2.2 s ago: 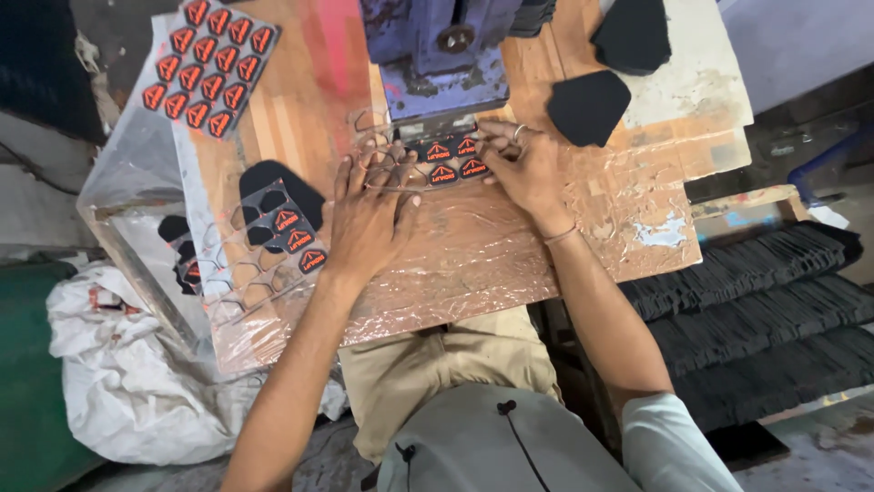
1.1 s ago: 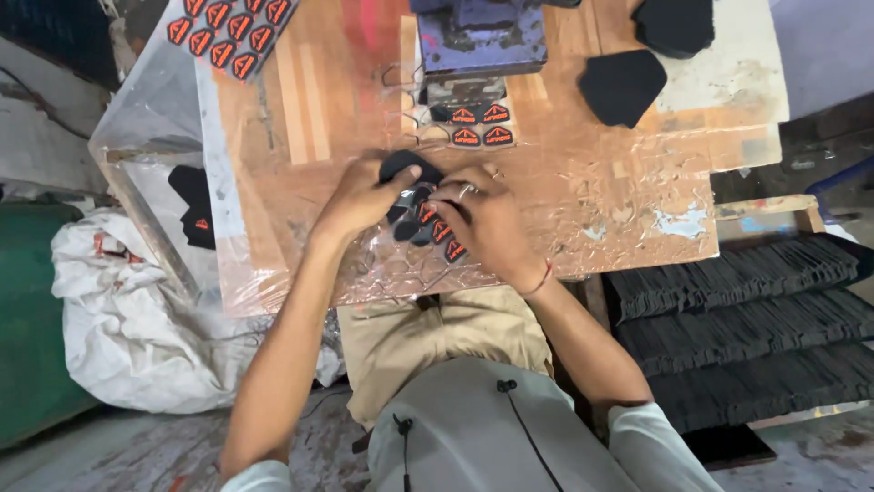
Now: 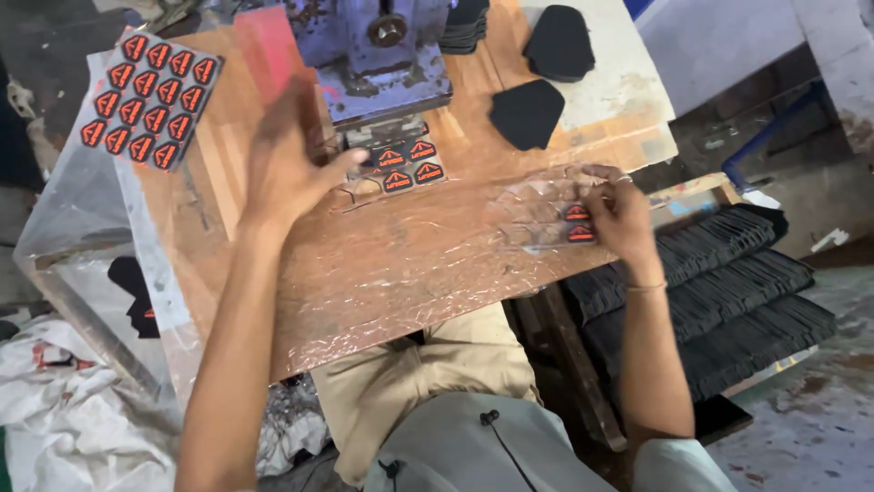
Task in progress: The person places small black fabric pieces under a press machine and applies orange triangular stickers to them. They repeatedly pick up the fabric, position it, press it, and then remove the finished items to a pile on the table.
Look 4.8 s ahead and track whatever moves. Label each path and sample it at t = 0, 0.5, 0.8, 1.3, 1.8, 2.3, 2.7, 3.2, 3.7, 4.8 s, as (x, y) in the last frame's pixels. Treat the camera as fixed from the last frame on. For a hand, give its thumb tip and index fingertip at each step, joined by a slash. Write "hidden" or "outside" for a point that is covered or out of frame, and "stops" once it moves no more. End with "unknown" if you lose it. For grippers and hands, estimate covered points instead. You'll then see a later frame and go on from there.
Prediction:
clear sheet with few orange stickers: (549, 215) (558, 215) (558, 215) (558, 215) (558, 215) (558, 215) (568, 199) (399, 212) (354, 140) (344, 140)
clear sheet half filled with orange stickers: (382, 161) (360, 165) (240, 264) (218, 260) stops
black fabric piece: (389, 150) (329, 119) (217, 223) stops
black fabric piece: (527, 113) (526, 95) (417, 213) (378, 152) (381, 150) (382, 151) (384, 146) (384, 146) (384, 146) (392, 153)
left hand: (361, 152)/(305, 82) (361, 150)/(314, 88) (250, 260)/(192, 199) (378, 204)/(360, 156) (380, 198)/(359, 149) (390, 199)/(365, 155) (389, 200)/(362, 155) (398, 198)/(383, 161) (397, 214)/(372, 164) (395, 209)/(370, 160)
right hand: (588, 188)/(590, 183) (527, 126)/(533, 111) (434, 297)/(430, 249) (409, 201)/(400, 150) (406, 187)/(406, 153) (409, 192)/(413, 175) (592, 212)/(627, 161) (444, 175)/(447, 154) (431, 148)/(436, 132) (417, 166)/(413, 150)

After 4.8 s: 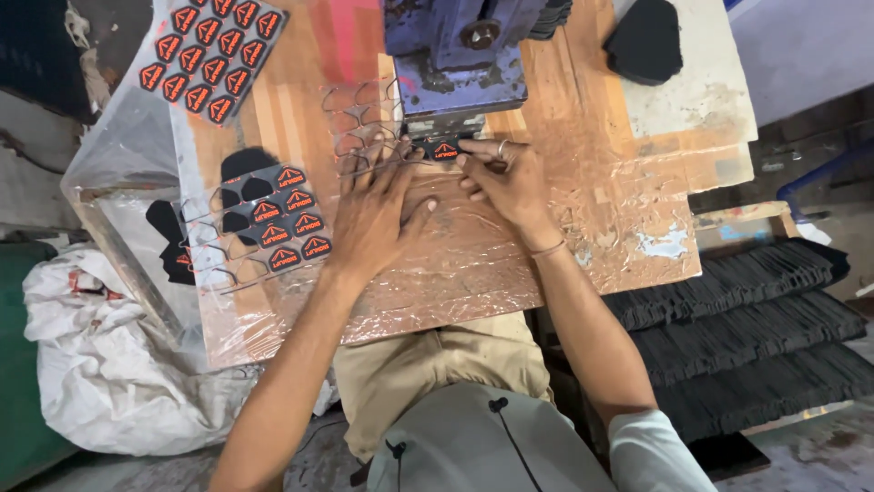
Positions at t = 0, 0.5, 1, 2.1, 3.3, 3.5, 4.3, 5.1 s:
clear sheet with few orange stickers: (392, 126) (392, 121) (377, 138) (377, 138) (293, 246) (250, 228) stops
clear sheet half filled with orange stickers: (258, 228) (258, 228) (214, 286) (531, 219) (596, 227) (596, 227) (596, 227) (479, 182)
black fabric piece: (254, 194) (254, 194) (171, 273) (313, 223) (144, 198) stops
black fabric piece: (440, 148) (441, 143) (427, 154) (427, 154) (342, 228) (294, 212) (287, 206) (287, 206)
black fabric piece: hidden hidden hidden (622, 57) (627, 59) (463, 222) (443, 147) (446, 140)
left hand: (432, 204)/(414, 149) (431, 202)/(413, 148) (217, 284)/(192, 249) (378, 248)/(376, 227) (336, 282)/(318, 225) (313, 264)/(267, 209) (437, 210)/(419, 156) (433, 206)/(425, 156)
right hand: (462, 161)/(460, 144) (468, 160)/(464, 141) (501, 279)/(494, 252) (589, 209)/(585, 204) (645, 90)/(648, 82) (499, 294)/(483, 255) (461, 201)/(464, 158) (563, 216)/(560, 189)

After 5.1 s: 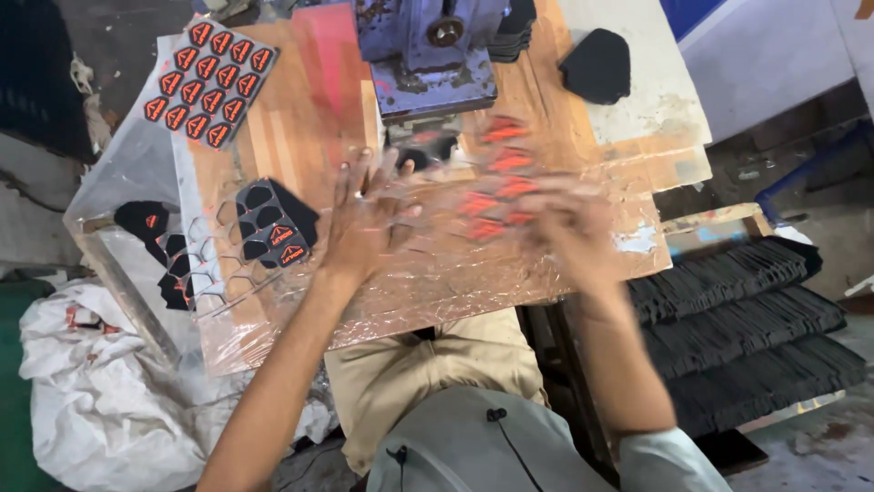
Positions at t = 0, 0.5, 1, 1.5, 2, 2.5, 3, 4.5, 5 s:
clear sheet with few orange stickers: (240, 243) (240, 243) (240, 243) (240, 243) (240, 243) (363, 269) (411, 390) (597, 216) (597, 216)
clear sheet half filled with orange stickers: (457, 184) (409, 133) (404, 138) (403, 133) (403, 127) (403, 127) (403, 127) (420, 199) (240, 222)
black fabric piece: (277, 220) (277, 220) (277, 220) (277, 220) (277, 220) (374, 234) (378, 249) (145, 215) (145, 215)
black fabric piece: (425, 150) (425, 155) (425, 158) (425, 154) (424, 151) (424, 151) (424, 151) (432, 191) (237, 219)
black fabric piece: (597, 66) (597, 66) (597, 66) (597, 66) (597, 66) (597, 66) (597, 66) (591, 58) (464, 208)
left hand: (416, 212)/(406, 166) (410, 209)/(398, 165) (415, 206)/(398, 156) (414, 207)/(398, 158) (395, 205)/(383, 164) (359, 236)/(343, 228) (376, 217)/(372, 238) (400, 235)/(414, 195) (288, 288)/(237, 221)
right hand: (537, 212)/(532, 187) (461, 149)/(470, 123) (459, 154)/(467, 130) (457, 152)/(466, 127) (477, 166)/(476, 133) (403, 244)/(394, 213) (465, 360)/(460, 350) (588, 90)/(607, 47) (503, 270)/(486, 241)

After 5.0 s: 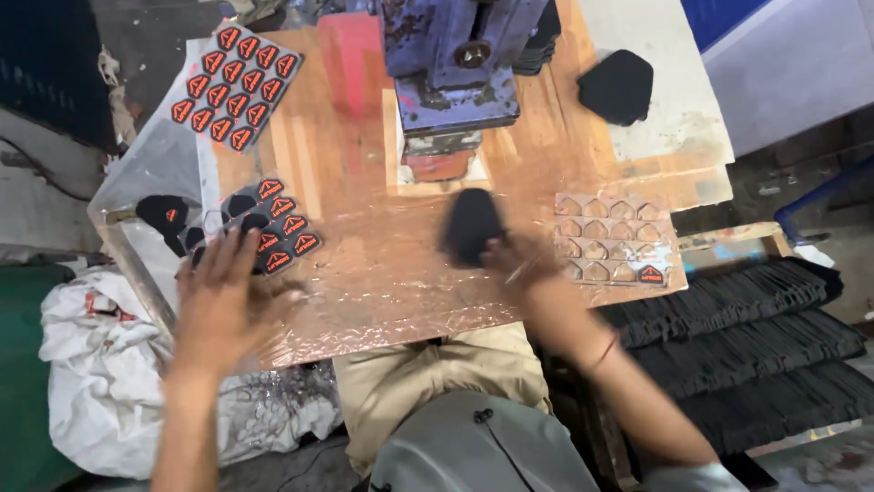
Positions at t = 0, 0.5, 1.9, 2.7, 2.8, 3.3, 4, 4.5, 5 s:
clear sheet with few orange stickers: (610, 241) (610, 241) (334, 198) (389, 139) stops
clear sheet half filled with orange stickers: (253, 232) (257, 245) (257, 245) (257, 245) (257, 245) (257, 245) (257, 245) (236, 250) (410, 277)
black fabric piece: (250, 230) (257, 233) (257, 233) (257, 233) (257, 233) (257, 233) (257, 233) (227, 240) (405, 243)
black fabric piece: (472, 227) (433, 170) (439, 164) (435, 172) (435, 171) (437, 171) stops
left hand: (295, 299)/(250, 232) (427, 222)/(411, 172) (431, 236)/(422, 206) (440, 225)/(415, 171) (441, 226)/(416, 175) (438, 224)/(414, 171) (440, 225)/(414, 171) (257, 255)/(192, 211) (398, 239)/(348, 186)
right hand: (509, 289)/(493, 259) (454, 222)/(455, 169) (406, 199)/(382, 175) (446, 162)/(453, 168) (448, 166)/(459, 177) (449, 213)/(458, 170) (453, 213)/(459, 168) (510, 270)/(512, 236) (451, 238)/(445, 230)

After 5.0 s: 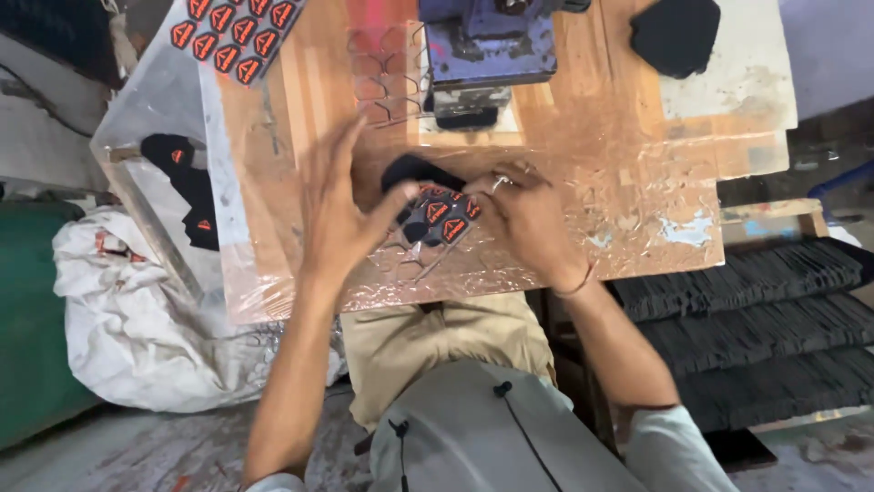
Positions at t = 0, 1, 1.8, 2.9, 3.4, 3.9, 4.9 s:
clear sheet with few orange stickers: (407, 75) (407, 75) (380, 206) (261, 173) stops
clear sheet half filled with orange stickers: (423, 232) (553, 199) (609, 195) (609, 195) (654, 202) (374, 163) (443, 62)
black fabric piece: (421, 195) (216, 185) (197, 223) stops
black fabric piece: (466, 116) (466, 116) (432, 212) (303, 170) stops
black fabric piece: (675, 36) (675, 36) (672, 43) (469, 113) stops
left hand: (413, 190)/(362, 126) (239, 181)/(205, 149) (414, 264)/(426, 215) (449, 172)/(438, 118) (450, 171)/(446, 121) (445, 181)/(445, 122) (455, 168)/(435, 107)
right hand: (471, 193)/(465, 184) (604, 202)/(612, 180) (695, 66)/(698, 56) (608, 195)/(696, 154) (684, 216)/(723, 215) (448, 187)/(436, 177) (510, 104)/(513, 98)

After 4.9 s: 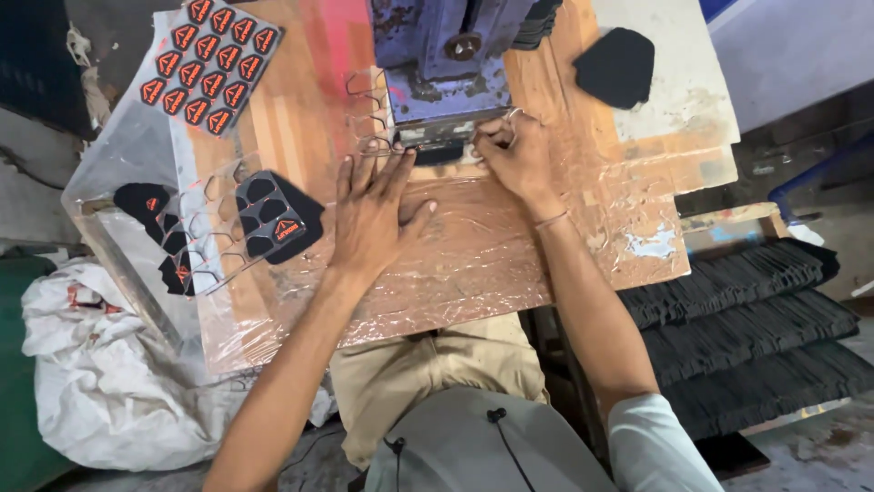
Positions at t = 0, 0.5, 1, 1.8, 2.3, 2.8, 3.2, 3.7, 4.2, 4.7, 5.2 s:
clear sheet with few orange stickers: (238, 227) (238, 227) (217, 254) (299, 280) (386, 384) hidden hidden hidden hidden hidden hidden
clear sheet half filled with orange stickers: (410, 112) (419, 108) (333, 135) (333, 135) (333, 135) (333, 135) (333, 135) (333, 135) (421, 103) (274, 234) (264, 208)
full sheet of orange stickers: (212, 64) (212, 64) (212, 64) (212, 64) (212, 64) (212, 64) (261, 109) (535, 194) (614, 206) stops
black fabric piece: (280, 216) (280, 216) (265, 246) (317, 274) (249, 275) (49, 307) stops
black fabric piece: (438, 150) (446, 148) (360, 174) (360, 174) (360, 174) (360, 174) (360, 174) (360, 174) (437, 142) (287, 245) (274, 225)
black fabric piece: (615, 67) (615, 67) (615, 67) (615, 67) (615, 67) (615, 67) (615, 67) (615, 67) (613, 66) (453, 181) (435, 149)
left hand: (432, 204)/(408, 149) (436, 203)/(412, 147) (244, 230)/(214, 210) (329, 252)/(322, 236) (364, 261)/(348, 215) (231, 165)/(182, 127) (277, 139)/(280, 151) (317, 201)/(275, 167) (428, 142)/(379, 75) (274, 286)/(170, 196) (425, 203)/(411, 151)
right hand: (480, 138)/(482, 132) (479, 135)/(483, 131) (498, 235)/(494, 213) (354, 257)/(345, 245) (402, 380)/(392, 372) (476, 255)/(477, 243) (481, 247)/(483, 235) (567, 167)/(600, 128) (609, 107)/(619, 85) (464, 275)/(471, 210) (454, 208)/(455, 156)

